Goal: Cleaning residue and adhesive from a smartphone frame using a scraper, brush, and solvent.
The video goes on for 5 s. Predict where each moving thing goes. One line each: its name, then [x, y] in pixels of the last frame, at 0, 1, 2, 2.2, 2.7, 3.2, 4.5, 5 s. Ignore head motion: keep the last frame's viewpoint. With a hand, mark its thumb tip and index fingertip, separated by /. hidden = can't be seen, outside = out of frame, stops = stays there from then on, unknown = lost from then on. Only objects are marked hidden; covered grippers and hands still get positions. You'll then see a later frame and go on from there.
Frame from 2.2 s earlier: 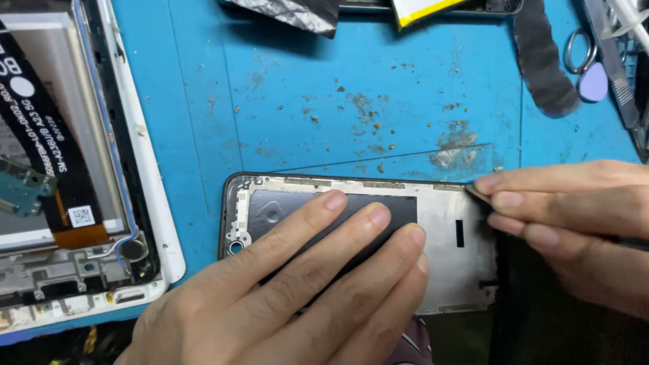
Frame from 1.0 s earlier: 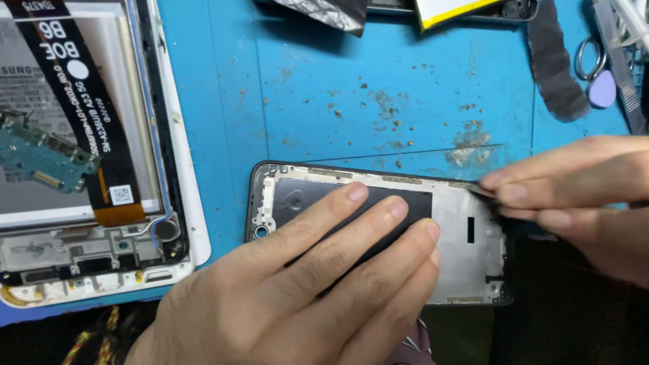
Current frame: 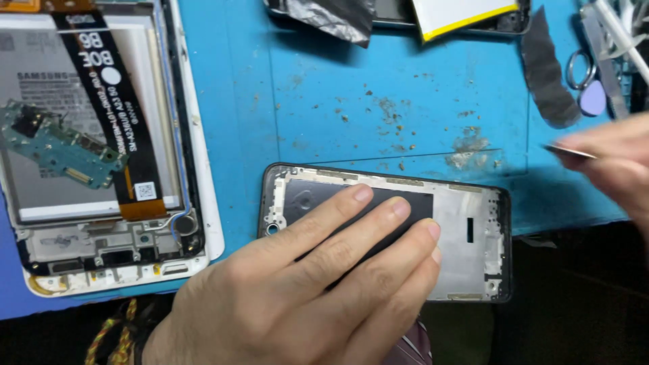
metal scalpel scraper: [574, 153] hidden [506, 202] [488, 198] [523, 198] [514, 205] [499, 203] [511, 204]
left hand: [414, 270]/[433, 251] [407, 275]/[427, 260] [405, 289]/[426, 269] [402, 286]/[426, 266] [402, 275]/[427, 264] [407, 275]/[425, 261] [412, 280]/[432, 260] [413, 282]/[432, 261]
right hand: [579, 160]/[563, 158] [604, 193]/[610, 190] [547, 222]/[540, 217] [538, 231]/[552, 239] [550, 214]/[568, 215] [546, 240]/[547, 223] [532, 241]/[545, 250] [546, 243]/[559, 242]

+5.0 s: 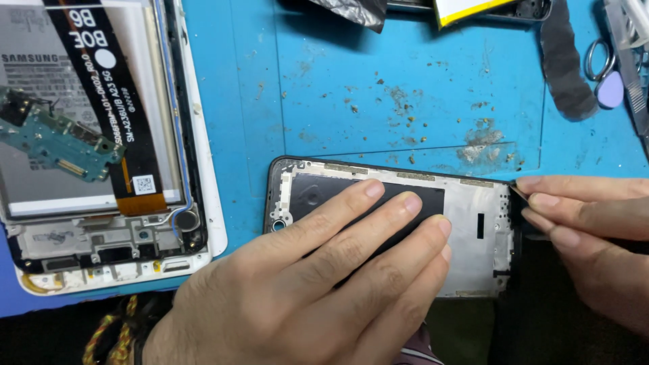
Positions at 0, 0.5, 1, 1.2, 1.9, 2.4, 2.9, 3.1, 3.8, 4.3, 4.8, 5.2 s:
metal scalpel scraper: [519, 193] [517, 189] [534, 194] [525, 193] [521, 190] [498, 185] [430, 171] [478, 176] [520, 188] [471, 184] [465, 178] [436, 170]
left hand: [421, 271]/[443, 249] [415, 270]/[445, 244] [422, 276]/[440, 247] [424, 282]/[440, 249] [417, 284]/[438, 243] [409, 270]/[437, 241] [411, 281]/[442, 237] [422, 267]/[447, 232] [418, 275]/[439, 245] [414, 282]/[442, 252] [411, 269]/[437, 247] [410, 272]/[438, 255]
right hand: [555, 233]/[569, 232] [541, 234]/[551, 239] [580, 224]/[564, 199] [538, 232]/[564, 232] [553, 227]/[550, 225] [536, 209]/[531, 215] [516, 205]/[512, 192] [500, 210]/[495, 198] [583, 200]/[550, 182] [526, 218]/[542, 220] [520, 205]/[529, 208] [518, 191]/[519, 201]

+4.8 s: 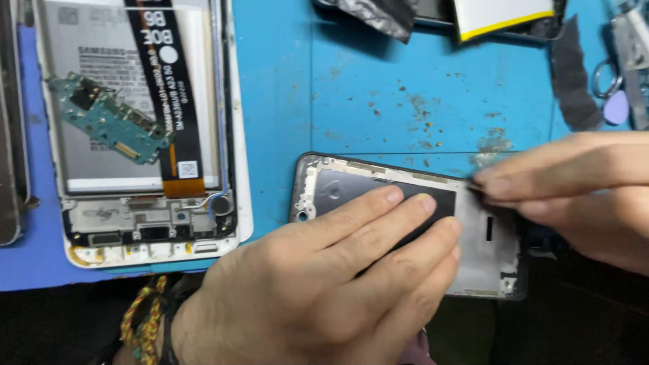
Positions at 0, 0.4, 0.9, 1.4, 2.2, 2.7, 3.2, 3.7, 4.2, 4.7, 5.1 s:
metal scalpel scraper: [476, 187] [450, 177] [530, 194] [465, 182] [432, 176] [453, 182] [453, 186] [454, 185] [411, 180] [443, 185] [427, 185]
black and silver smartphone frame: [409, 226] [412, 231] [409, 231] [406, 231] [391, 233] [396, 239] [392, 241] [394, 244] [390, 243] [403, 240] [397, 241]
left hand: [430, 267]/[455, 247] [429, 270]/[456, 254] [434, 267]/[454, 257] [436, 280]/[456, 252] [420, 283]/[444, 246] [419, 280]/[434, 253] [415, 280]/[429, 253] [416, 277]/[418, 271] [420, 283]/[436, 254] [425, 285]/[442, 255] [423, 287]/[444, 249]
right hand: [528, 214]/[537, 218] [529, 200]/[530, 210] [551, 215]/[565, 202] [494, 210]/[519, 212] [467, 213]/[488, 205] [478, 210]/[472, 197] [473, 220]/[480, 207] [480, 216]/[483, 209] [460, 224]/[466, 202] [493, 208]/[505, 215] [469, 245]/[472, 235]

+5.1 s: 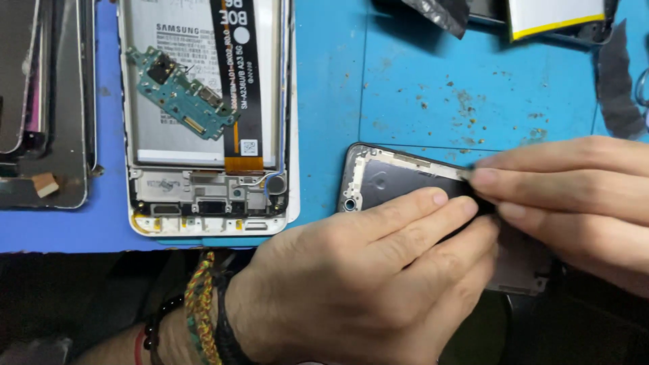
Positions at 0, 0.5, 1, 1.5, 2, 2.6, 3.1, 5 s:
metal scalpel scraper: [467, 176] [431, 172] [432, 161] [440, 163] [432, 163] hidden hidden [479, 183]
black and silver smartphone frame: [444, 221] [438, 227] [437, 226] [434, 228] [435, 228] [431, 228] [437, 229] [460, 229]
left hand: [469, 265]/[491, 231] [461, 264]/[472, 246] [451, 262]/[446, 264] [446, 260]/[438, 264] [448, 260]/[449, 257] [446, 255]/[445, 258] [447, 262]/[438, 270] [478, 268]/[492, 250]
right hand: [506, 236]/[510, 226] [483, 242]/[476, 218] [492, 210]/[489, 194] [471, 198]/[471, 187] [458, 189]/[485, 186] [402, 206]/[404, 199] [400, 206]/[414, 213] [502, 249]/[524, 232]

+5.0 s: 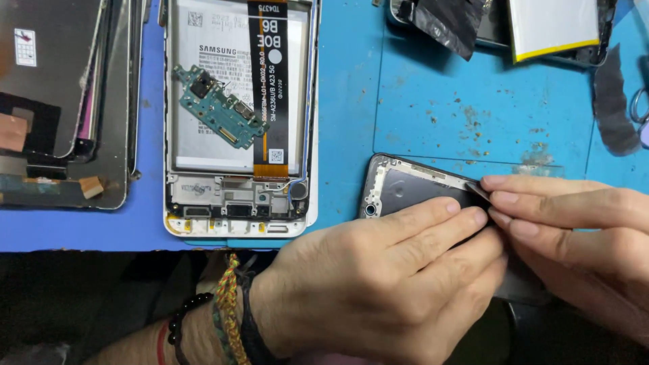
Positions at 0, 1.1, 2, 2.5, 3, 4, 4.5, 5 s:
metal scalpel scraper: [479, 190] [464, 187] [402, 188] [394, 174] [396, 185] [422, 175] [513, 162] [594, 150]
black and silver smartphone frame: [462, 229] [455, 234] [456, 238] [452, 237] [454, 240] [454, 237] [469, 238] [496, 251]
left hand: [479, 265]/[492, 249] [466, 262]/[467, 264] [453, 269]/[452, 284] [449, 268]/[447, 287] [449, 265]/[450, 279] [455, 267]/[456, 268] [477, 278]/[486, 256] [506, 291]/[530, 270]
right hand: [501, 252]/[520, 235] [496, 256]/[500, 230] [450, 237]/[461, 236] [430, 231]/[434, 227] [432, 245]/[450, 245] [478, 227]/[484, 211] unknown

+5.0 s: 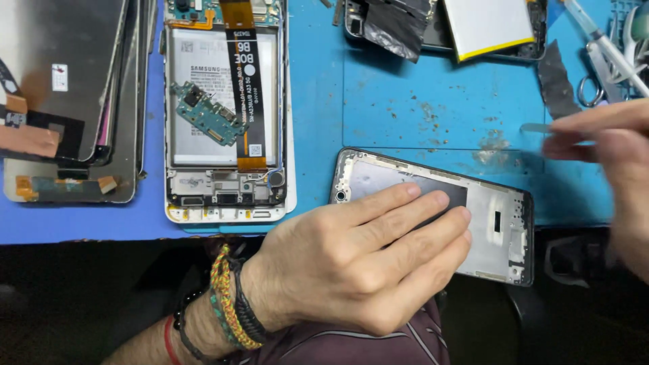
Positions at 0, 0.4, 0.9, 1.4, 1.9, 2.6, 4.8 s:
metal scalpel scraper: [542, 129] [545, 188] [493, 195] [459, 187] [527, 202] [434, 182] hidden
black and silver smartphone frame: [432, 215] [426, 206] [416, 207] [419, 207] [424, 209] [413, 210] [420, 212]
left hand: [443, 249]/[461, 228] [442, 241]/[458, 218] [440, 233]/[455, 218] [435, 240]/[455, 218] [440, 243]/[459, 219] [431, 247]/[452, 219] [432, 248]/[432, 235]
right hand: [554, 133]/[533, 138] [542, 197]/[558, 191] [518, 241]/[534, 233] [486, 243]/[495, 229] [540, 247]/[556, 244] [509, 247]/[515, 227] [581, 140]/[554, 129]

